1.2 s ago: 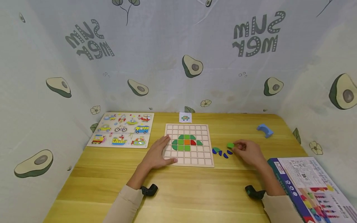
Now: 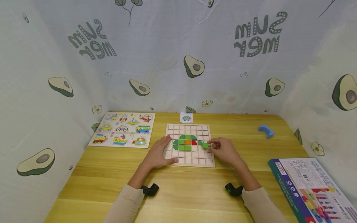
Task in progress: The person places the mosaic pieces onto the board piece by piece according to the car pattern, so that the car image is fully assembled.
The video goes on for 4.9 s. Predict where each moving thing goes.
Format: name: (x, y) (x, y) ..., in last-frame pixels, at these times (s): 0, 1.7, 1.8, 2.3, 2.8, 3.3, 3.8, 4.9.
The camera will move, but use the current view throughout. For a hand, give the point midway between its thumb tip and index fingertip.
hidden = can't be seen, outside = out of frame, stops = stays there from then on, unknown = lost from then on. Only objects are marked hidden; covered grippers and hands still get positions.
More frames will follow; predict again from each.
light green square tile: (206, 146) (194, 148) stops
right hand: (215, 147) (204, 149) (204, 149) (214, 147) (225, 147) (226, 147) stops

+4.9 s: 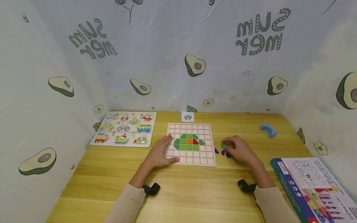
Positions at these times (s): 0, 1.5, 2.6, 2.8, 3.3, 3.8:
dark green quarter-circle tile: (224, 144) (206, 146) (202, 147) stops
right hand: (230, 146) (213, 147) (209, 148) (209, 149) (210, 148) (220, 148)

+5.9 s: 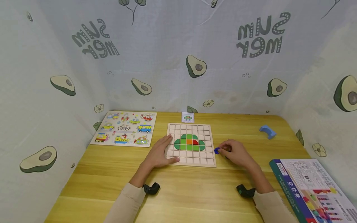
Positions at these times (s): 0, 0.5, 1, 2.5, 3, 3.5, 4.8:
dark blue semicircle tile: (218, 149) (209, 147) (195, 145) (182, 152) stops
right hand: (226, 150) (218, 149) (203, 147) (190, 153) (207, 149) (222, 150) (223, 151)

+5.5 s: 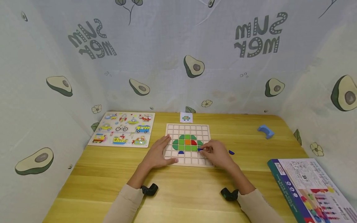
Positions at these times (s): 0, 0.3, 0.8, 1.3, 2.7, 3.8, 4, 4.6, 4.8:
dark blue semicircle tile: (200, 150) (192, 150) (182, 153) stops
right hand: (207, 152) (198, 153) (188, 156) (187, 156) (220, 150) (238, 155) (239, 151) stops

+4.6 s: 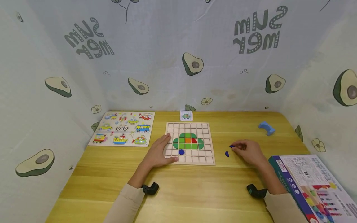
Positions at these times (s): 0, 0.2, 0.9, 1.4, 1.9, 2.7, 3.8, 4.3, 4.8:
dark blue semicircle tile: (232, 146) (231, 146) (216, 145) (204, 147) (196, 150) stops
right hand: (240, 148) (239, 148) (224, 147) (211, 149) (203, 152) (201, 153) (221, 150) (230, 153) (235, 155)

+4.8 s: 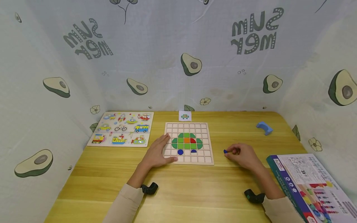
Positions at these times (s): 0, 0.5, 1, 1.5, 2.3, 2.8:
dark blue semicircle tile: (226, 152) (225, 150) (219, 148) (211, 148) (198, 152) (194, 153)
right hand: (234, 154) (233, 152) (227, 150) (218, 150) (204, 155) (201, 156)

